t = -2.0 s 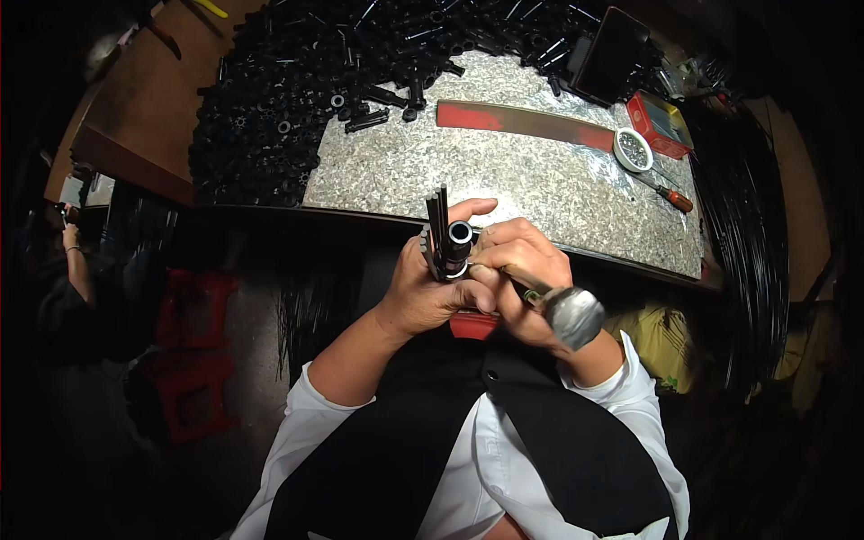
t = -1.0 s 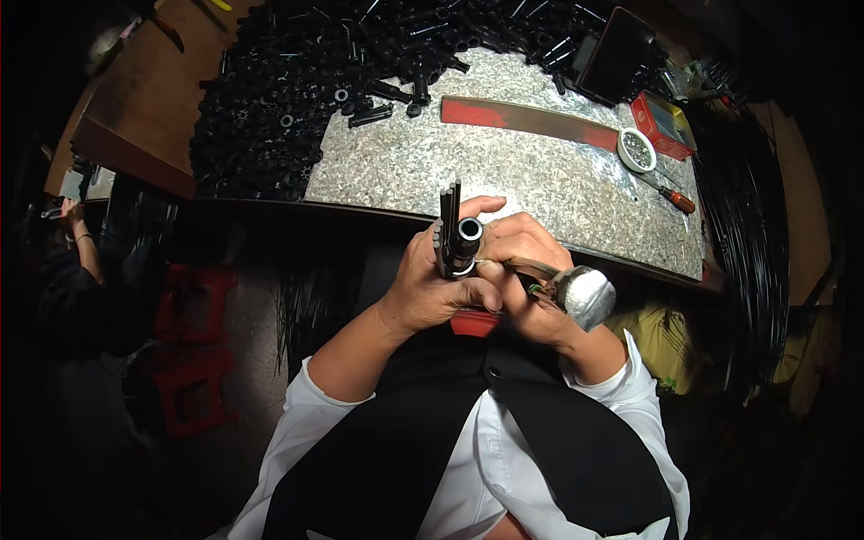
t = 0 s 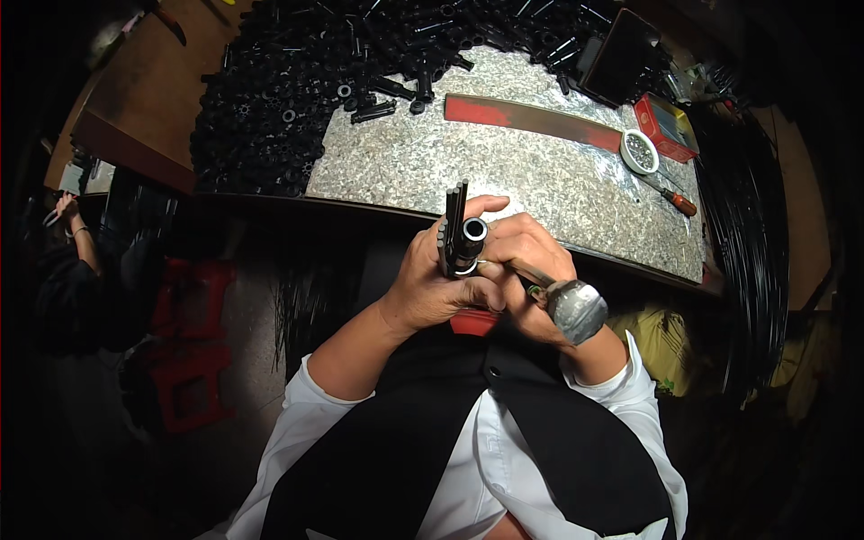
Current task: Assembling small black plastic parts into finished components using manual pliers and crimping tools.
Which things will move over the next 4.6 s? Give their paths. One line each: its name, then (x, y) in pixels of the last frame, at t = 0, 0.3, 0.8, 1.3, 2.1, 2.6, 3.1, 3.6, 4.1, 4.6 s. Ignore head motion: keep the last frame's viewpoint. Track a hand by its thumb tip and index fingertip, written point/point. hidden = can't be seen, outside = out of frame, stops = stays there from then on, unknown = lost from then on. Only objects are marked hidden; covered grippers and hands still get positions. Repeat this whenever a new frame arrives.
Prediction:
bundle of black umbrella ribs with runner: (460, 250) (460, 249) (454, 249) (409, 236) (416, 236) (423, 233) (424, 243) (380, 217) (399, 239) (710, 262)
green-handled pincers: (547, 290) (542, 295) (527, 298) (506, 221) (524, 266) (520, 272) (542, 286) (570, 243) (618, 219) (618, 219)
left hand: (507, 310)/(500, 210) (508, 301)/(500, 213) (502, 295)/(499, 249) (453, 298)/(468, 198) (462, 306)/(478, 237) (488, 300)/(480, 228) (490, 304)/(486, 242) (393, 223)/(435, 186) (186, 169)/(238, 145) (493, 338)/(523, 346)
right hand: (484, 273)/(487, 255) (484, 269)/(487, 253) (494, 263)/(488, 255) (502, 286)/(510, 250) (554, 269)/(522, 229) (549, 286)/(517, 231) (565, 297)/(532, 245) (559, 275)/(555, 212) (459, 343)/(447, 300) (707, 244)/(671, 255)

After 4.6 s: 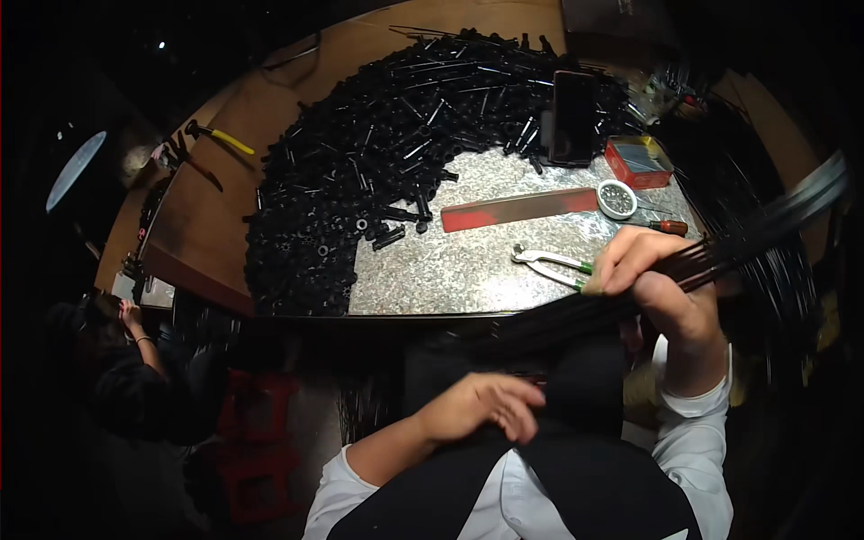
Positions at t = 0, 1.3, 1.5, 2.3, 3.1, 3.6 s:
bundle of black umbrella ribs with runner: (648, 286) (508, 284) (520, 295) (520, 269) (544, 311) (544, 294)
left hand: (501, 396)/(538, 400) (501, 247)/(509, 241) (528, 256)/(532, 251) (460, 206)/(453, 167) (339, 217)/(337, 205) (346, 181)/(349, 170)
right hand: (636, 274)/(614, 294) (530, 259)/(487, 259) (561, 292)/(533, 283) (525, 244)/(513, 248) (521, 278)/(540, 282) (526, 273)/(535, 274)

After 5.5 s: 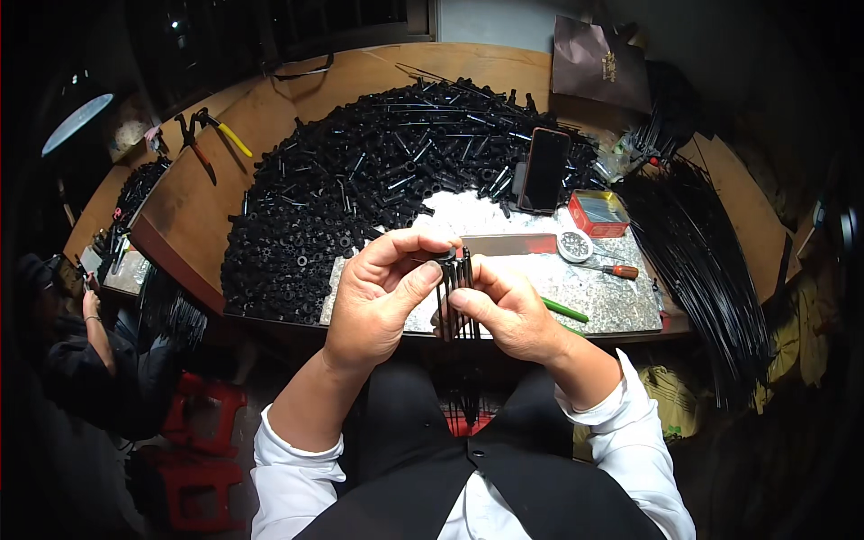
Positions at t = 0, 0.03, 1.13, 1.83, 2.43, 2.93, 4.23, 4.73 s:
bundle of black umbrella ribs with runner: (460, 324) (458, 323) (458, 301) (456, 314) (454, 304) (433, 312) (432, 324) (429, 324)
round black plastic notched cap: (444, 256) (442, 256) (438, 243) (446, 256) (419, 238) (401, 267) (380, 286) (380, 290)
left hand: (435, 274)/(441, 243) (433, 274)/(439, 243) (431, 259)/(435, 233) (431, 267)/(449, 237) (425, 257)/(425, 216) (402, 284)/(409, 256) (382, 301)/(392, 267) (383, 306)/(396, 273)
right hand: (456, 298)/(441, 290) (454, 297)/(439, 290) (449, 267)/(434, 275) (452, 285)/(439, 302) (426, 282)/(443, 271) (419, 299)/(415, 297) (430, 272)/(417, 285) (423, 278)/(411, 291)

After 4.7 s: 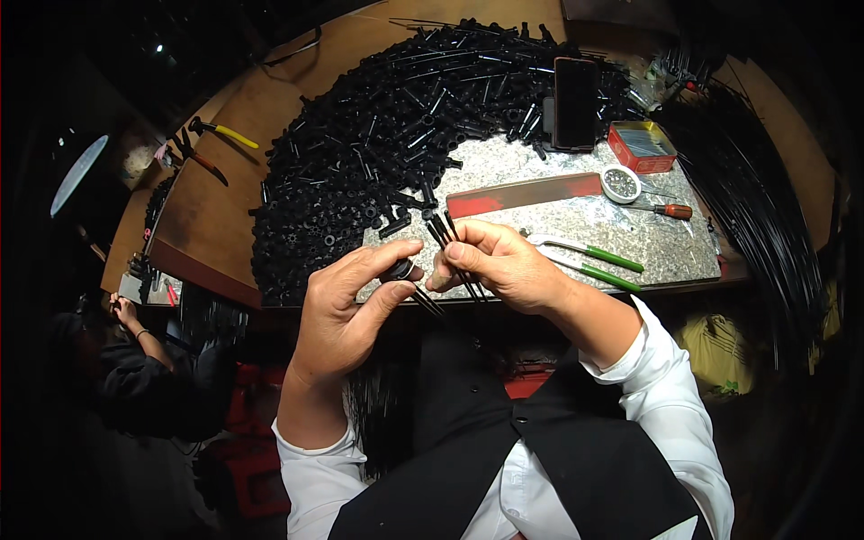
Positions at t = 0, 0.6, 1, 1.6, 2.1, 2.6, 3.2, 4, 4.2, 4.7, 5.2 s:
bundle of black umbrella ribs with runner: (462, 297) (455, 305) (453, 302) (451, 302) (446, 302) (445, 304) (450, 306) (441, 304) stops
round black plastic notched cap: (398, 269) (392, 270) (393, 274) (393, 273) (390, 271) (393, 275) (397, 271) (374, 257) (374, 257) (390, 273) (388, 272)
left hand: (405, 286)/(414, 246) (402, 287)/(407, 244) (404, 291)/(409, 249) (400, 288)/(406, 248) (402, 287)/(403, 244) (399, 289)/(408, 250) (408, 284)/(411, 249) (381, 271)/(383, 235) (379, 272)/(382, 236) (401, 285)/(402, 246) (399, 287)/(398, 249)
right hand: (450, 245)/(438, 260) (442, 263)/(443, 278) (446, 251)/(441, 262) (443, 255)/(447, 266) (440, 260)/(435, 272) (438, 258)/(443, 271) (435, 268)/(442, 276) (457, 215)/(431, 218) (453, 223)/(432, 223) (438, 255)/(433, 248) (437, 259)/(436, 253)

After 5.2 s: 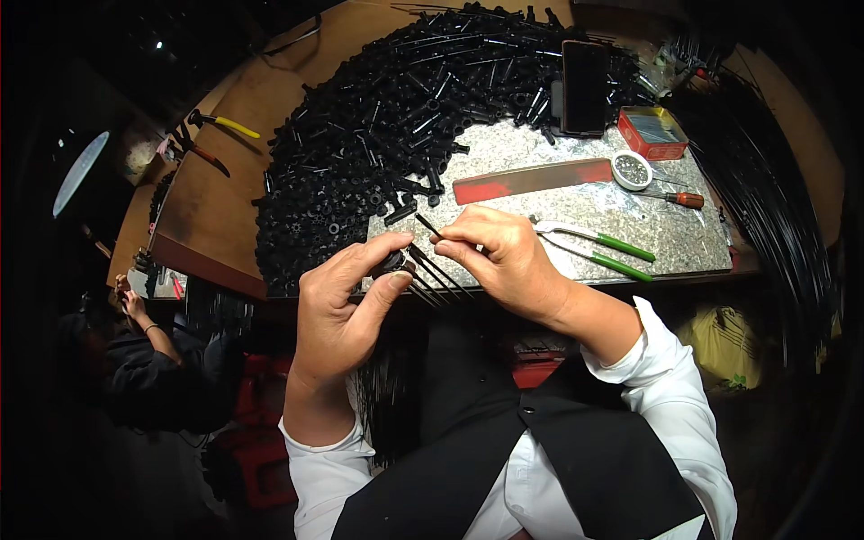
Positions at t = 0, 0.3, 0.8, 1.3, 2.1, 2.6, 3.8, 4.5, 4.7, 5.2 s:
bundle of black umbrella ribs with runner: (445, 289) (443, 288) (442, 287) (437, 289) (432, 287) (429, 289) (435, 298) (483, 315) (493, 308) (469, 311)
green-handled pincers: (593, 247) (593, 247) (593, 247) (593, 247) (593, 247) (593, 247) (593, 247) (595, 242) (591, 243) (588, 219)
round black plastic notched cap: (391, 261) (388, 258) (387, 260) (380, 256) (392, 258) (387, 267) (388, 272) (395, 276) (408, 265) (436, 276)
left hand: (404, 276)/(403, 236) (401, 272)/(401, 234) (401, 273)/(399, 235) (397, 270)/(392, 231) (396, 273)/(392, 240) (398, 276)/(398, 248) (421, 266)/(406, 260) (426, 261)/(413, 265) (439, 253)/(424, 256) (460, 266)/(446, 264)

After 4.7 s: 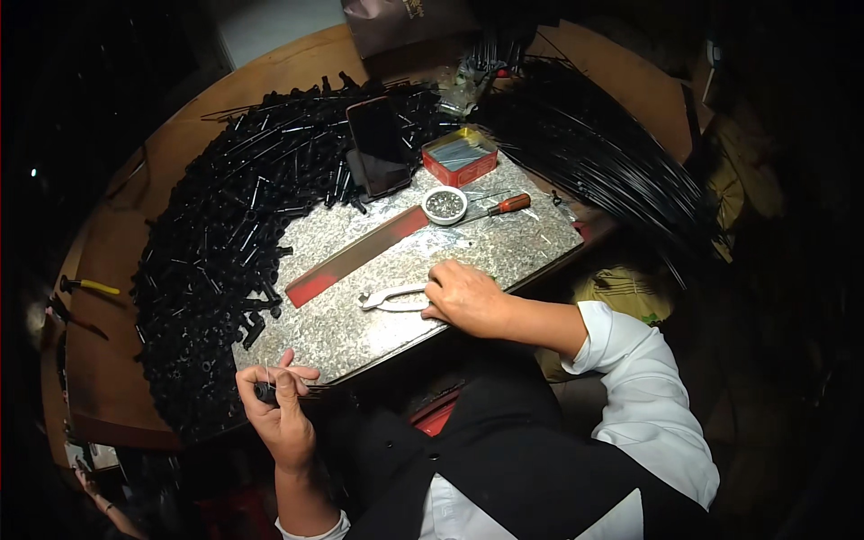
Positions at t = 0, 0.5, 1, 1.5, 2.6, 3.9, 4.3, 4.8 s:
bundle of black umbrella ribs with runner: (351, 398) (335, 408) (344, 415) (343, 411) (351, 426) (356, 426) (354, 436) (348, 435)
green-handled pincers: (425, 294) (403, 283) (373, 328) (382, 346) (420, 399) (410, 216) (422, 200) (418, 202)
round black plastic notched cap: (265, 391) (294, 389) (319, 392) (317, 389) (330, 407) (320, 406) (317, 417) (316, 415)
left hand: (284, 371)/(275, 378) (309, 372)/(297, 376) (374, 389)/(308, 360) (368, 373)/(330, 365) (384, 438)/(357, 395) (368, 389)/(325, 368) (369, 415)/(315, 368) (372, 420)/(309, 366)
right hand: (426, 316)/(437, 294) (424, 308)/(445, 290) (394, 311)/(397, 294) (411, 331)/(424, 316) (469, 418)/(457, 400) (442, 225)/(441, 218) (452, 203)/(456, 191) (446, 204)/(447, 192)

